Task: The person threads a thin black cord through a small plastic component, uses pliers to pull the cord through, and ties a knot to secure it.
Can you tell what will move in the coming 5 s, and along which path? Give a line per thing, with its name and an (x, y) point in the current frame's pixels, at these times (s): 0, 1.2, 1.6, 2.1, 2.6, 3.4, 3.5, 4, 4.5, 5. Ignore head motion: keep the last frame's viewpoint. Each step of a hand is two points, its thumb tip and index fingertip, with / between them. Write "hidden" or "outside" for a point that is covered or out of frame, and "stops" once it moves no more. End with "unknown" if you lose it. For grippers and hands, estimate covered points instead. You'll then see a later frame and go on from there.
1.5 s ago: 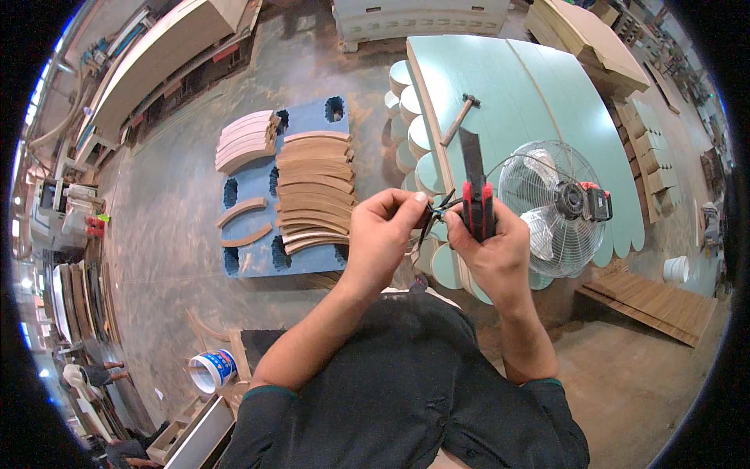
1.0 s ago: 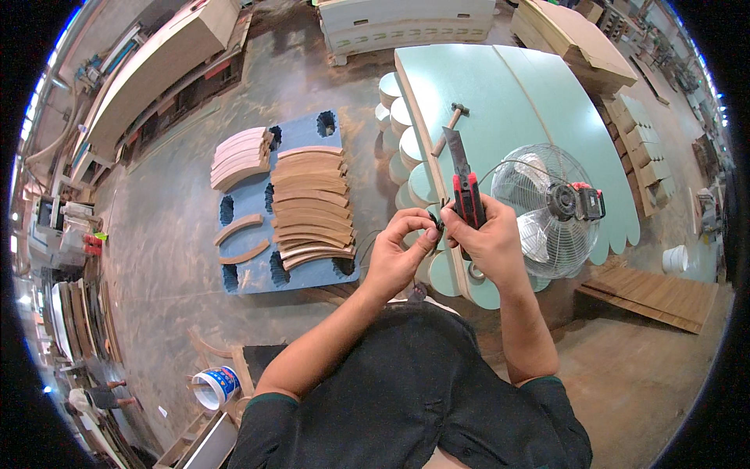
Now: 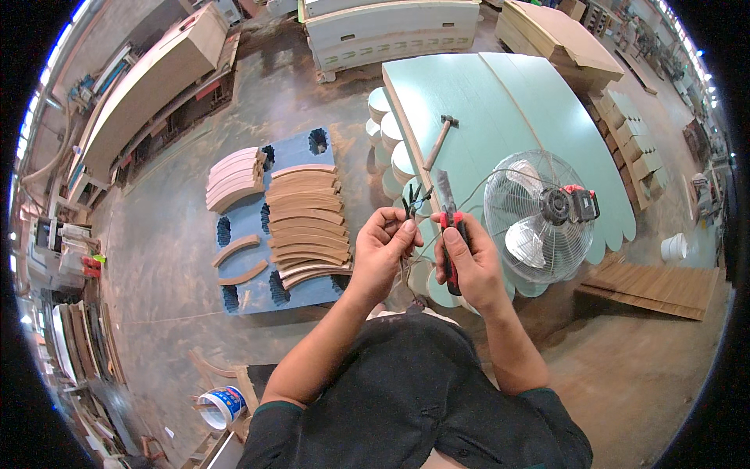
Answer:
red and black utility knife: (451, 230) (455, 259) (454, 260) (450, 259) (448, 255) (440, 259) (439, 258) (467, 257) (460, 281) (451, 238)
black fan cord with spliced wire ends: (411, 211) (444, 234) (442, 237) (439, 239) (437, 235) (429, 241) (428, 241) (432, 241) (415, 233) (411, 225)
left hand: (410, 221)/(409, 218) (435, 247)/(436, 237) (433, 251)/(433, 245) (431, 255)/(429, 249) (427, 249)/(426, 245) (417, 254)/(421, 250) (418, 255)/(420, 252) (423, 251)/(421, 244) (405, 243)/(407, 239) (399, 233)/(403, 228)
right hand: (449, 231)/(437, 221) (451, 266)/(456, 243) (450, 266)/(453, 246) (447, 264)/(449, 246) (444, 263)/(448, 244) (436, 267)/(441, 250) (435, 268)/(440, 251) (438, 258)/(446, 236) (438, 271)/(449, 272) (416, 237)/(422, 224)

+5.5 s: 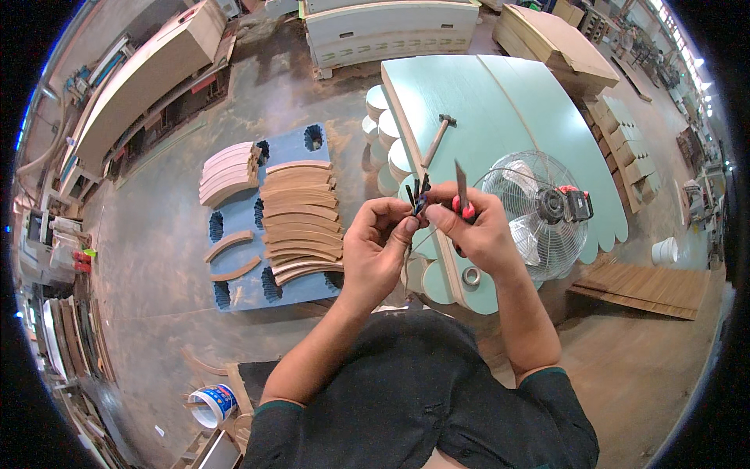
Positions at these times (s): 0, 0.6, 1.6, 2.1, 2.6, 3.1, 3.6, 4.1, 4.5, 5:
red and black utility knife: (464, 210) (454, 187) (467, 213) (448, 246) (444, 240) (442, 239) (443, 239) (436, 241) (434, 236) (430, 239)
left hand: (413, 219)/(407, 207) (404, 222)/(408, 211) (417, 225)/(422, 216) (416, 225)/(419, 217) (424, 230)/(430, 219) (424, 232)/(429, 225) (422, 232)/(427, 228) (415, 235)/(421, 230) (404, 231)/(410, 226) (398, 232)/(407, 229)
right hand: (432, 211)/(427, 199) (419, 191)/(416, 182) (436, 205)/(430, 204) (441, 251)/(453, 231) (439, 245)/(454, 229) (436, 243)/(449, 227) (435, 242)/(448, 226) (430, 242)/(440, 226) (426, 243)/(441, 223) (421, 247)/(435, 227)

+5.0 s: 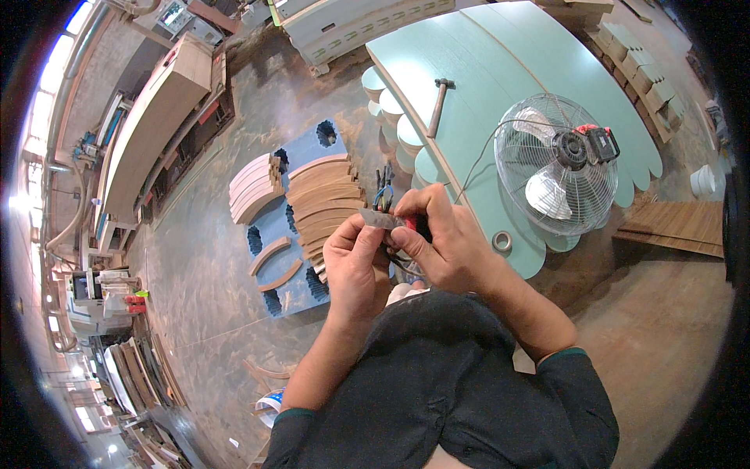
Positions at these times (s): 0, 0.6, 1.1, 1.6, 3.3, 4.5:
red and black utility knife: (407, 223) (410, 222) (424, 226) (436, 206) (403, 228) (430, 222)
right hand: (396, 234)/(412, 208) (398, 232)/(415, 207) (401, 230)/(413, 202) (396, 208)/(393, 206) (389, 230)/(400, 199) (389, 231)/(392, 205)

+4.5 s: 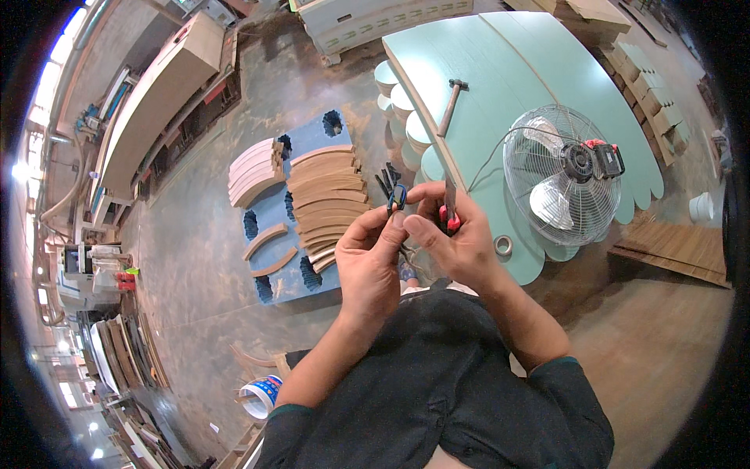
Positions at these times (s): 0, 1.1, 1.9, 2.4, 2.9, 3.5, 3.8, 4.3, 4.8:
red and black utility knife: (450, 218) (434, 207) (433, 207) (435, 203) (495, 180) (452, 175) (443, 169) (430, 193) (483, 187)
black fan cord with spliced wire ends: (395, 199) (380, 198) (386, 203) (390, 199) (373, 201) (396, 195) (393, 191) (381, 198) (422, 180)
left hand: (395, 219)/(395, 207) (374, 211)/(386, 210) (375, 215)/(390, 217) (387, 211)/(395, 206) (370, 215)/(382, 212) (398, 213)/(395, 206) (396, 208)/(393, 204) (369, 189)/(388, 182) (409, 178)/(429, 178)
right hand: (409, 223)/(412, 197) (401, 202)/(398, 192) (400, 208)/(397, 203) (406, 203)/(407, 199) (471, 174)/(469, 172) (418, 178)/(410, 169) (403, 171)/(403, 169) (409, 196)/(397, 178) (449, 175)/(444, 167)

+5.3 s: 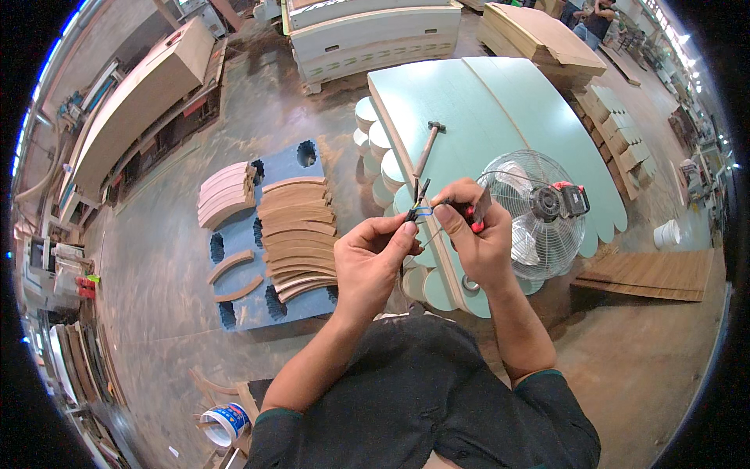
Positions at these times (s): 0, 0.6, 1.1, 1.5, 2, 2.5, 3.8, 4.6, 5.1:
red and black utility knife: (476, 220) (475, 231) (472, 222) (452, 233) (446, 239) (474, 214) (457, 213) (472, 230) (475, 232)
black fan cord with spliced wire ends: (416, 213) (414, 216) (409, 218) (405, 219) (401, 217) (396, 216) (400, 217) (411, 233) (402, 229)
left hand: (409, 226)/(410, 220) (408, 227)/(408, 222) (407, 231)/(406, 226) (403, 232)/(404, 228) (394, 227)/(396, 228) (391, 224)/(394, 225) (404, 216)/(405, 227) (408, 233)/(407, 246) (401, 230)/(406, 236)
right hand: (441, 209)/(441, 207) (442, 226)/(441, 211) (433, 224)/(437, 194) (431, 234)/(422, 208) (427, 237)/(417, 216) (431, 212)/(434, 185) (419, 217)/(418, 211) (426, 244)/(427, 223) (436, 224)/(427, 214)

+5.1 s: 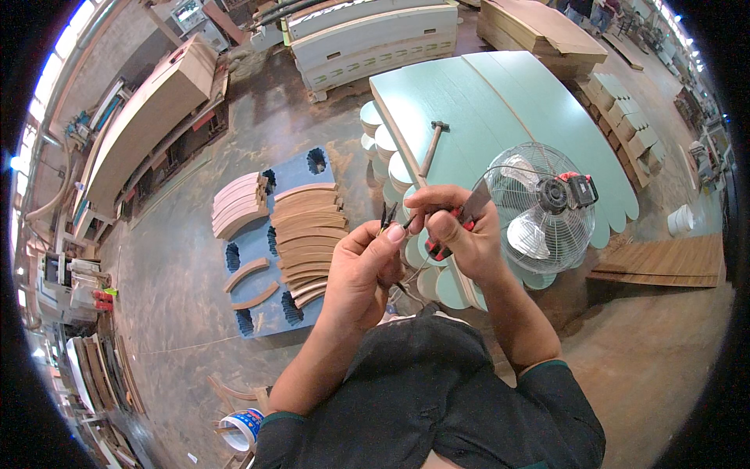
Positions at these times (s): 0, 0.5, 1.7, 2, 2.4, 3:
red and black utility knife: (461, 224) (458, 215) (507, 269) (514, 277) stops
black fan cord with spliced wire ends: (393, 226) (391, 221) (409, 247) (421, 248) (421, 247) (431, 245)
left hand: (393, 227)/(399, 233) (380, 220)/(394, 222) (404, 245)/(402, 250) (414, 245)/(416, 249) (419, 247)/(421, 251) (427, 246)/(428, 247)
right hand: (423, 219)/(416, 211) (422, 209)/(422, 207) (478, 271)/(491, 254) (432, 260)/(422, 239) (428, 253)/(428, 246) (435, 250)/(438, 244)

